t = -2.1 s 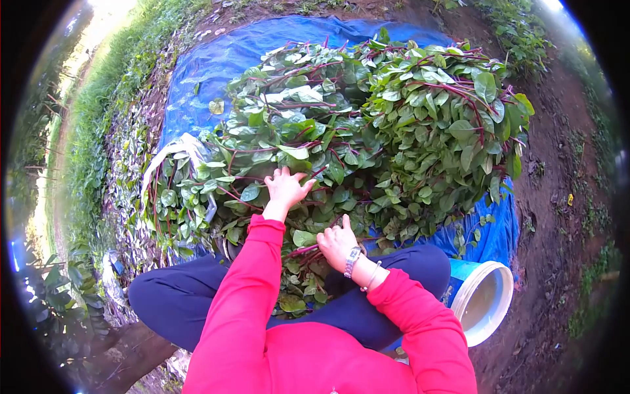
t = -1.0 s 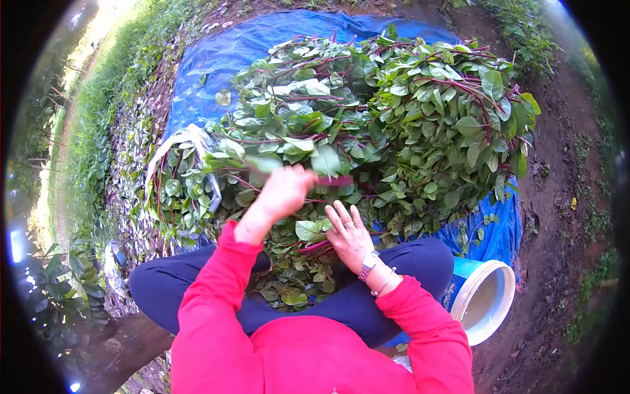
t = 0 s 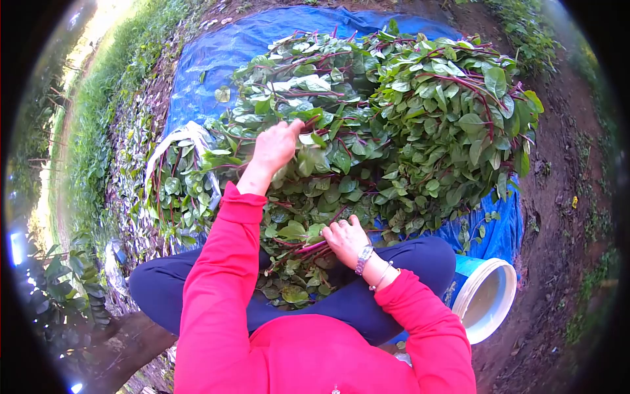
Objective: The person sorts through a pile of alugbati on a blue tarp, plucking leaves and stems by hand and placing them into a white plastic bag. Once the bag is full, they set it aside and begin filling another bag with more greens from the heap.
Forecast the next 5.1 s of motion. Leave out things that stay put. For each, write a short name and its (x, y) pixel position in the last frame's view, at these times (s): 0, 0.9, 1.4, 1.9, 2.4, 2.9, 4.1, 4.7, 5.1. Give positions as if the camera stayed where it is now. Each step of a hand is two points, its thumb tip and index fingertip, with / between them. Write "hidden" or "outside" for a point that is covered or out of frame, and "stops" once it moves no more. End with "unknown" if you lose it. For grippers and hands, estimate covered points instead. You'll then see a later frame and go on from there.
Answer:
left hand: (294, 131)/(298, 128) (321, 224)/(325, 216) (306, 203)/(307, 193) (315, 229)/(321, 222) (271, 202)/(273, 198) (296, 225)/(303, 219) (226, 225)/(214, 222) (262, 178)/(241, 163) (289, 197)/(298, 191)
right hand: (332, 237)/(331, 234) (333, 231)/(331, 223) (334, 234)/(330, 228) (331, 228)/(329, 221) (330, 235)/(325, 229) (335, 227)/(334, 221) (338, 236)/(335, 230) (335, 231)/(333, 225) (334, 225)/(336, 219)

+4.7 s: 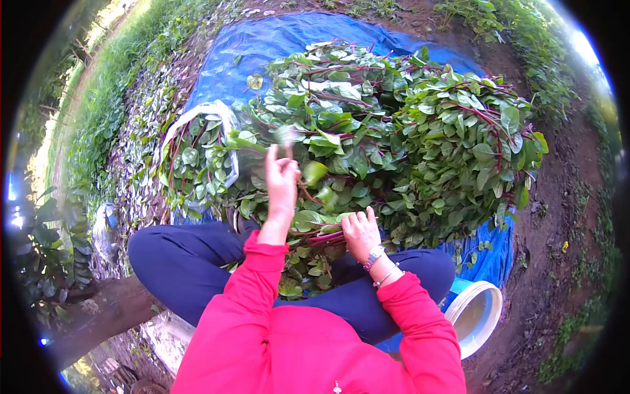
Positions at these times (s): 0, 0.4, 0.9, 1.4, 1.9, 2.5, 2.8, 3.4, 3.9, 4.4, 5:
left hand: (293, 163)/(275, 145) (315, 186)/(324, 182) (329, 182)/(328, 176) (338, 220)/(340, 216) (287, 187)/(288, 182) (322, 224)/(329, 217) (323, 150)/(329, 125) (331, 139)/(335, 135) (323, 152)/(327, 148) (343, 178)/(346, 176) (340, 170)/(348, 163)

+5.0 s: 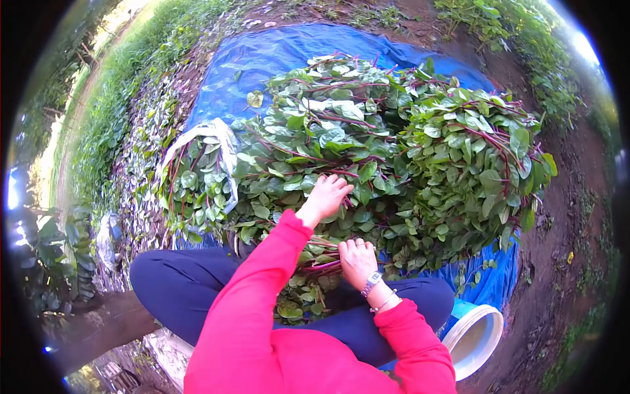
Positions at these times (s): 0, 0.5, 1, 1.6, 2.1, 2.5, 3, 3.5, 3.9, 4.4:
bunch of red-stemmed alugbati: (320, 259) (321, 259) (317, 262) (320, 266) (313, 263) (314, 262) (315, 262) (322, 255) (320, 246) (86, 237)
left hand: (341, 198)/(349, 190) (334, 225)/(339, 217) (332, 227)/(338, 227) (332, 201)/(334, 200) (278, 212)/(280, 210) (288, 184)/(284, 182) (290, 187)/(292, 182) (333, 224)/(340, 221) (339, 257)/(343, 216) (71, 226)/(43, 210)
right hand: (345, 255)/(344, 249) (346, 253)/(345, 243) (342, 257)/(339, 249) (336, 260)/(330, 252) (339, 261)/(332, 251) (339, 259)/(331, 249) (338, 260)/(332, 250) (349, 253)/(343, 240) (352, 241)/(349, 227) (305, 211)/(319, 171)

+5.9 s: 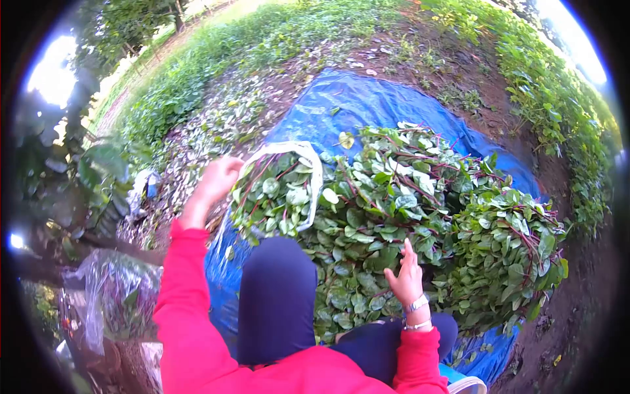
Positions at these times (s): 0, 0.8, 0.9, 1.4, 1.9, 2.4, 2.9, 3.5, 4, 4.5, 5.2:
bunch of red-stemmed alugbati: hidden hidden hidden (285, 173) (277, 173) (281, 178) (256, 157) (299, 182) (58, 252) (55, 264) hidden
white plastic bag: (281, 177) (288, 171) (289, 169) (289, 165) (290, 177) stops
left hand: (235, 171)/(241, 163) (284, 163)/(268, 147) (283, 164)/(269, 148) (271, 163)/(264, 143) (279, 178)/(267, 156) (292, 199)/(284, 162) (248, 170)/(236, 129) (289, 184)/(282, 137) (47, 252)/(27, 236) unknown
right hand: (386, 273)/(409, 241) (389, 263)/(402, 235) (389, 264)/(401, 235) (389, 269)/(399, 243) (385, 276)/(394, 252) (384, 274)/(392, 250) (378, 247)/(379, 230) (385, 202)/(395, 203) (433, 272)/(444, 261) (419, 278)/(431, 263) (419, 278)/(428, 264)

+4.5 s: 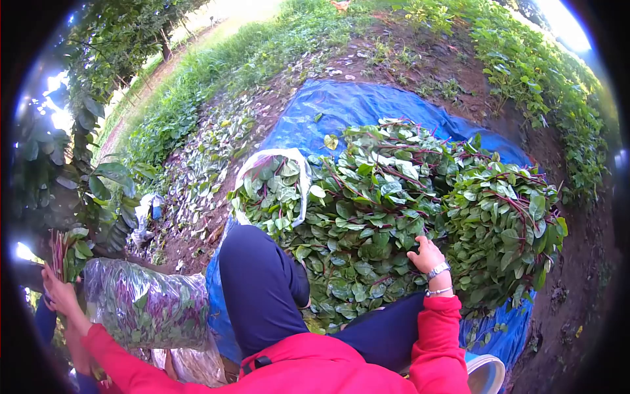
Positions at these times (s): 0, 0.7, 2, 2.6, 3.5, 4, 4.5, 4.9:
large leafy bunch of alugbati: hidden hidden hidden (273, 189) (275, 184) (273, 180) (198, 175) (93, 203)
left hand: (56, 285)/(41, 264) (277, 178)/(276, 172) (303, 179)/(297, 161) (293, 174)/(294, 164) (291, 172)/(285, 162) (276, 172)/(266, 153) (185, 173)/(153, 165) (63, 204)/(41, 214)
right hand: (409, 255)/(420, 239) (409, 254)/(417, 241) (402, 241)/(409, 228) (401, 243)/(407, 229) unknown

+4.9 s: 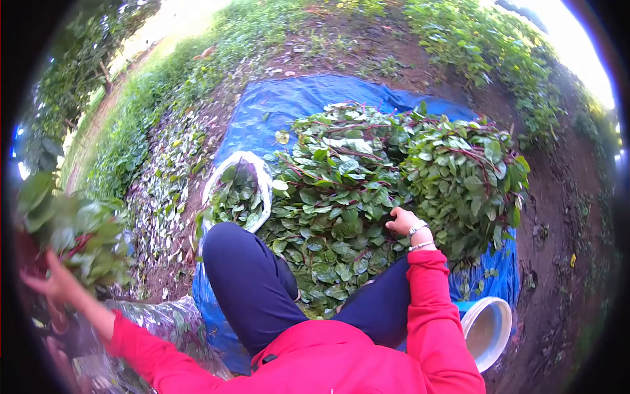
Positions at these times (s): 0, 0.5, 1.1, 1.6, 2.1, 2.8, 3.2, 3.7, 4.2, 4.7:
large leafy bunch of alugbati: (71, 241) (89, 304) hidden hidden hidden hidden hidden hidden hidden hidden
small bunch of alugbati sprigs: hidden hidden hidden (343, 216) (363, 216) (365, 259) (355, 250) (358, 259) (359, 253) (353, 260)
right hand: (386, 226)/(393, 214) (393, 235)/(400, 223) (384, 244)/(390, 233) (365, 284)/(364, 283) (374, 240)/(374, 226) (356, 270)/(362, 269) (360, 256)/(356, 247) (366, 263)/(367, 263) (369, 257)/(370, 253) (363, 259)/(362, 254)

